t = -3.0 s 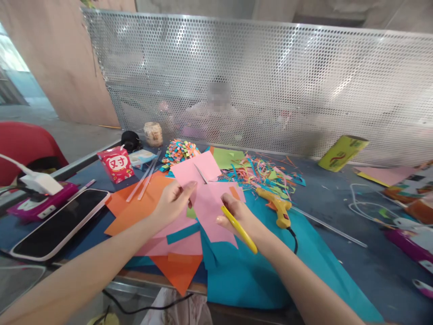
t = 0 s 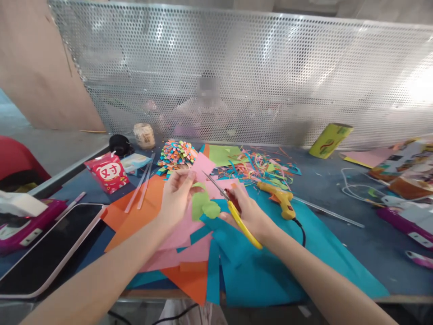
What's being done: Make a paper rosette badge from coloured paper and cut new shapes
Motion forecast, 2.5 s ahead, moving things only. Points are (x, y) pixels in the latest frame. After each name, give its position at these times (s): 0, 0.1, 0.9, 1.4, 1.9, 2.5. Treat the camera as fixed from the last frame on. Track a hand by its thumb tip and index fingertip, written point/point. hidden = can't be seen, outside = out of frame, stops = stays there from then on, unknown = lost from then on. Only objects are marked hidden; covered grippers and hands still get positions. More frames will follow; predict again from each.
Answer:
yellow-handled scissors: (231, 207) (232, 206) (238, 203) stops
small pink paper piece: (202, 167) (210, 172) (213, 177) (214, 175) (212, 174) (209, 173)
left hand: (199, 173)/(192, 176) (204, 177)/(197, 181) (217, 185)/(205, 189) (212, 182)/(202, 185) (208, 181)/(201, 183) (200, 176)/(197, 174)
right hand: (218, 212)/(227, 200) (218, 212)/(228, 201) (226, 208)/(234, 206) (227, 206)/(237, 207) stops

